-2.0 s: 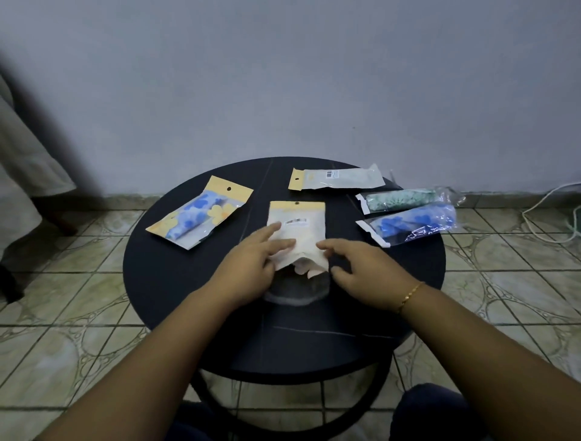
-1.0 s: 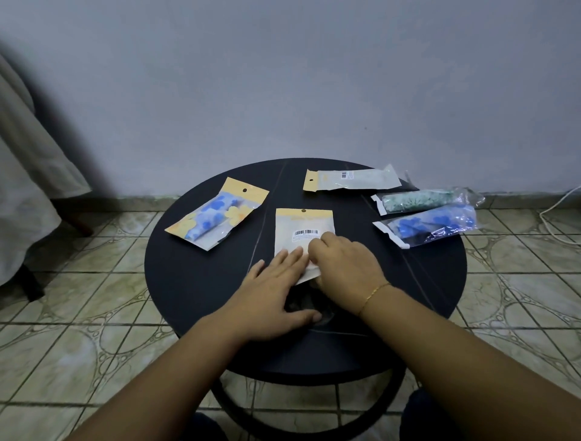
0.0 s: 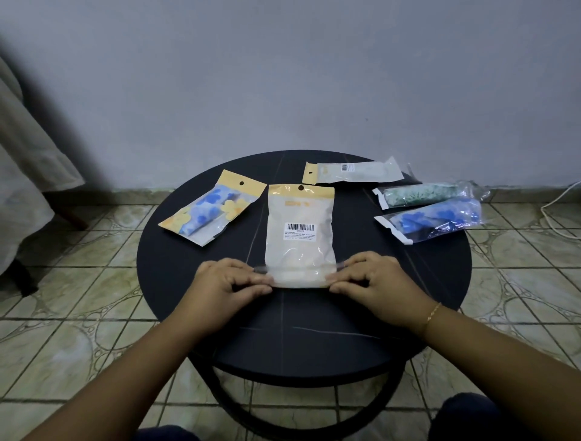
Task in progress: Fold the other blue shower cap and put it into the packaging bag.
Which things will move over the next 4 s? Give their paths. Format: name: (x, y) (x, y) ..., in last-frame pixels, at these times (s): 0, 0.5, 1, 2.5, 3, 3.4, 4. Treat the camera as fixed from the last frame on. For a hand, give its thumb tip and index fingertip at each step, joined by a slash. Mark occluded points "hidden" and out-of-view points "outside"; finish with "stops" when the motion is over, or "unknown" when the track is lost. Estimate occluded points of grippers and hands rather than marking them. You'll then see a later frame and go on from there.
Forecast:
yellow floral packet with blue cap: (213, 207) (213, 207) (213, 207) (197, 193) stops
yellow floral packet with pink cap: (300, 236) (302, 237) (303, 236) (258, 200) (251, 189) stops
yellow floral packet with gray patterned cap: (352, 172) (352, 172) (352, 172) (352, 172) (351, 170) (337, 177) (311, 180)
left hand: (277, 289)/(280, 276) (272, 254)/(267, 270) (283, 260)/(288, 257) (212, 217)/(211, 205) (239, 195)/(241, 180) (265, 206)/(264, 190) (268, 221)/(263, 198)
right hand: (329, 285)/(320, 276) (323, 257)/(334, 246) (328, 278)/(318, 257) (249, 214)/(253, 192) (290, 189)/(287, 171) (316, 197)/(315, 183) (300, 196)/(301, 186)

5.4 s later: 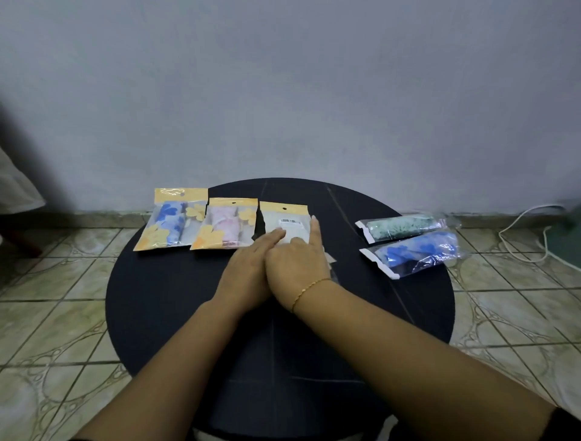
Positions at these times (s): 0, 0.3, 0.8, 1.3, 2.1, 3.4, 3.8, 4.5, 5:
yellow floral packet with gray patterned cap: (289, 229) (295, 249) (316, 277) (318, 281) (320, 273) (304, 233) (281, 220) (285, 223) (285, 223)
clear bag with blue shower cap: (413, 253) (413, 253) (413, 253) (413, 253) (413, 253) (413, 253) (413, 253) (413, 248) (395, 266)
left hand: (281, 267)/(283, 227) (277, 276)/(280, 266) (290, 310)/(294, 298) (286, 313)/(284, 305) (293, 286)/(280, 301) (269, 243)/(269, 233) (242, 247)/(230, 228) (355, 275)/(343, 238) (366, 294)/(364, 270)
right hand: (274, 258)/(277, 256) (334, 253)/(315, 243) (343, 303)/(339, 296) (345, 308)/(352, 326) (347, 296)/(343, 263) (299, 266)/(297, 247) (279, 245)/(284, 231) (372, 275)/(387, 238) (410, 271)/(406, 233)

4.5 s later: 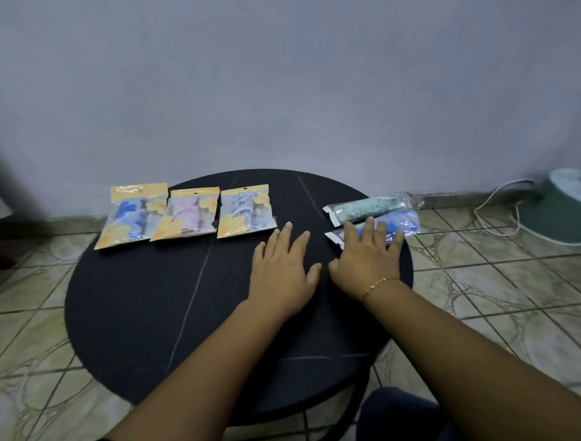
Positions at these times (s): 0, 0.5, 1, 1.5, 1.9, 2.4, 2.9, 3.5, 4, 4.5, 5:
clear bag with blue shower cap: (377, 228) (357, 246) (312, 263) (311, 268) (308, 268) (308, 270) (306, 273) (303, 275) (303, 272) (299, 271) (297, 270)
left hand: (316, 258)/(305, 222) (324, 275)/(324, 252) (347, 285)/(322, 250) (342, 316)/(306, 243) (334, 314)/(308, 246) (324, 316)/(319, 274) (317, 342)/(305, 283) (298, 351)/(292, 292) (293, 347)/(284, 314) (289, 341)/(284, 293) (277, 288)/(270, 255)
right hand: (335, 256)/(350, 220) (366, 249)/(362, 213) (352, 266)/(329, 249) (316, 296)/(303, 253) (323, 282)/(310, 267) (331, 311)/(322, 297) (347, 332)/(316, 286) (335, 328)/(318, 289) (327, 311)/(318, 292) (322, 306)/(315, 301) (318, 288)/(323, 278)

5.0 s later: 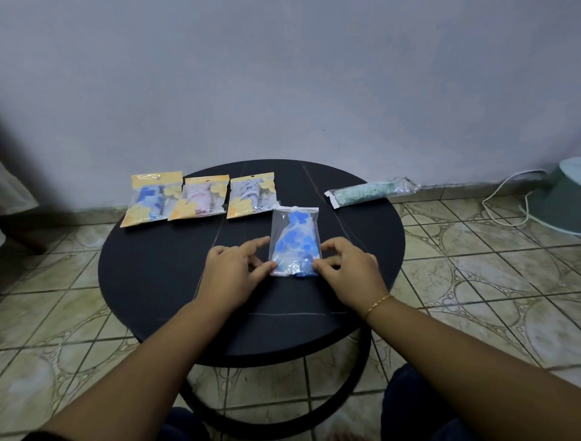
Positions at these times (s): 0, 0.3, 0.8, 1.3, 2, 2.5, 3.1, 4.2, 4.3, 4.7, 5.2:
clear bag with blue shower cap: (295, 242) (295, 242) (284, 239) (312, 208) (301, 200) (297, 192) stops
clear bag with green shower cap: (369, 192) (369, 192) (369, 192) (369, 192) (369, 192) (368, 189) (364, 194) (353, 240) (342, 249) stops
left hand: (277, 257)/(271, 228) (276, 260)/(270, 225) (263, 260)/(257, 254) (294, 213)/(299, 223) (284, 218)/(269, 200) (286, 219)/(270, 199) (315, 245)/(301, 217) (330, 252)/(341, 217) (331, 253)/(351, 229) (341, 269)/(343, 244) (325, 289)/(335, 296)
right hand: (313, 257)/(318, 248) (316, 257)/(307, 250) (317, 262)/(301, 252) (313, 232)/(319, 214) (303, 206)/(309, 211) (343, 205)/(347, 186) (363, 217)/(364, 193) (340, 217)/(349, 237) (342, 227)/(348, 249) (358, 276)/(340, 258) (361, 317)/(350, 289)

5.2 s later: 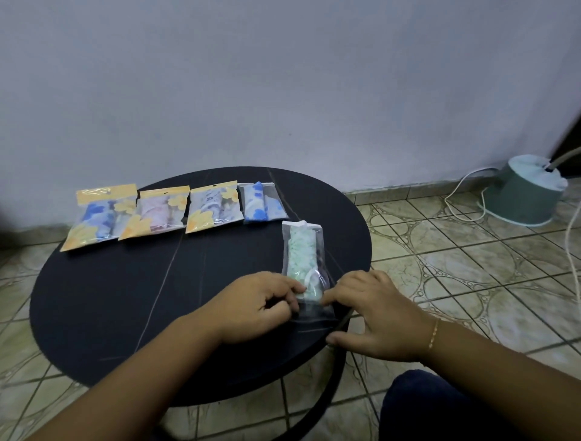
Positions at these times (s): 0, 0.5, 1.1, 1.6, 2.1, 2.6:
clear bag with green shower cap: (304, 265) (304, 266) (305, 266) (328, 231) (318, 216) (297, 186)
left hand: (288, 308)/(300, 313) (301, 309)/(302, 301) (284, 303)/(300, 279) (311, 252)/(312, 252) (281, 223)/(268, 201) (223, 196)/(211, 182)
right hand: (327, 334)/(316, 303) (316, 306)/(317, 303) (336, 301)/(318, 301) (332, 230)/(321, 271) (317, 224)/(321, 212) (269, 198)/(277, 183)

